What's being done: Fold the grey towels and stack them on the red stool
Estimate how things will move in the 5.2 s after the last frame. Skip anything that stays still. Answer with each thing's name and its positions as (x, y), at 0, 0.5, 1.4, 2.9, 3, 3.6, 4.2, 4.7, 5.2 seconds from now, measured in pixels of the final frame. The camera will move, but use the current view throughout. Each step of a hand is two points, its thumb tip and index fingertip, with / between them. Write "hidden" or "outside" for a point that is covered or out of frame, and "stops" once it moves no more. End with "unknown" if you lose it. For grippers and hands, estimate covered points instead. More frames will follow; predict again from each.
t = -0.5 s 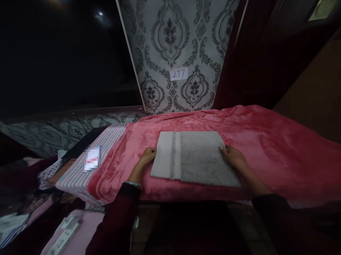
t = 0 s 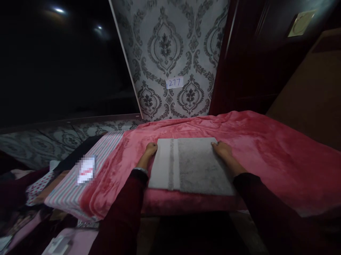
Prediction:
left hand: (162, 145)/(160, 146) (162, 142)/(161, 143) (161, 141)/(161, 143) (160, 140)/(157, 144) (161, 141)/(158, 145) (160, 153)/(155, 158) (160, 165)/(155, 170) (157, 165)/(152, 172) (156, 174)/(153, 177)
right hand: (213, 143)/(217, 145) (213, 139)/(215, 141) (213, 139)/(214, 140) (217, 143)/(218, 145) (219, 147)/(220, 149) (222, 158)/(223, 159) (228, 168)/(229, 169) (230, 170)/(231, 173) (234, 181)/(236, 183)

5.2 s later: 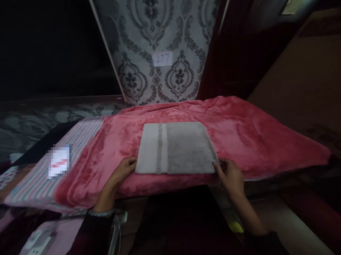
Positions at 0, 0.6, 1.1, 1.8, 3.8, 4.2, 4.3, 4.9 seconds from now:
left hand: (142, 161)/(140, 164) (142, 162)/(139, 164) (143, 168)/(137, 170) (145, 158)/(140, 163) (143, 140)/(143, 147) unknown
right hand: (216, 161)/(217, 163) (221, 161)/(219, 164) (217, 162)/(219, 165) (213, 151)/(213, 151) (206, 140)/(205, 141) (205, 139)/(205, 137) (201, 130)/(202, 123) (187, 130)/(189, 125)

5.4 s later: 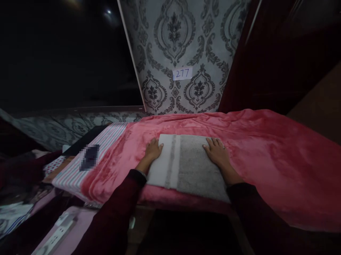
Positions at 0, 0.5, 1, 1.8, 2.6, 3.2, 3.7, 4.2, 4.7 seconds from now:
grey towel with pale stripe: (188, 163) (188, 163) (188, 163) (188, 165) (183, 163) stops
right hand: (204, 145)/(207, 139) (204, 145)/(206, 139) (205, 145)/(206, 140) (215, 143)/(217, 139) (221, 139)/(221, 142) (223, 136)/(222, 140) (218, 136)/(218, 140) (217, 133)/(219, 139) (219, 136)/(218, 139)

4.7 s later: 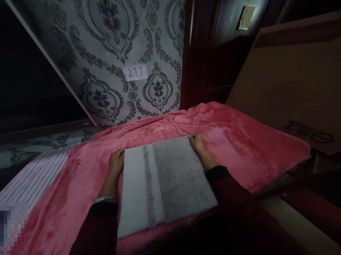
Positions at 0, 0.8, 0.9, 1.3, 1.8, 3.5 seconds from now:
left hand: (125, 153)/(128, 150) (152, 161)/(152, 151) (151, 160)/(150, 150) (139, 162)/(134, 154) (126, 185)/(121, 176) unknown
right hand: (189, 137)/(188, 139) (172, 151)/(170, 142) (172, 150)/(171, 142) (172, 150)/(171, 142) (184, 147)/(184, 137) (192, 196)/(190, 189)

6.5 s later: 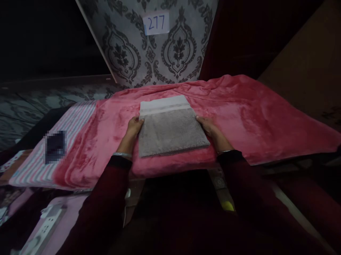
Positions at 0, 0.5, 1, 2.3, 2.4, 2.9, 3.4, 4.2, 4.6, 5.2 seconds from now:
left hand: (145, 120)/(144, 117) (145, 129)/(142, 123) (143, 129)/(141, 123) (160, 132)/(158, 121) (160, 132)/(157, 121) (154, 134)/(150, 124) (149, 127)/(145, 118) (151, 131)/(147, 121) (163, 137)/(162, 126) (162, 150)/(157, 136)
right hand: (194, 116)/(193, 120) (191, 122)/(192, 123) (191, 122)/(191, 123) (168, 140)/(165, 130) (168, 140)/(166, 129) (168, 140)/(166, 130) (173, 123)/(172, 113) (179, 126)/(180, 116) (181, 131)/(178, 123) (178, 139)/(175, 129)

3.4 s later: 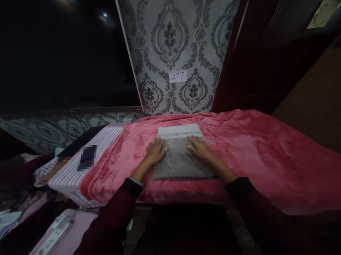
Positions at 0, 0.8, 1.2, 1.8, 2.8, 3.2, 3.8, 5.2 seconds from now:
left hand: (166, 149)/(163, 140) (167, 153)/(164, 144) (178, 160)/(177, 150) (176, 172)/(172, 159) (183, 170)/(182, 158) (181, 171)/(179, 159) (177, 141)/(175, 132) unknown
right hand: (188, 147)/(187, 138) (194, 151)/(194, 142) (195, 156)/(193, 148) (192, 164)/(190, 154) (189, 164)/(186, 154) (189, 165)/(186, 155) (188, 136)/(188, 128) unknown

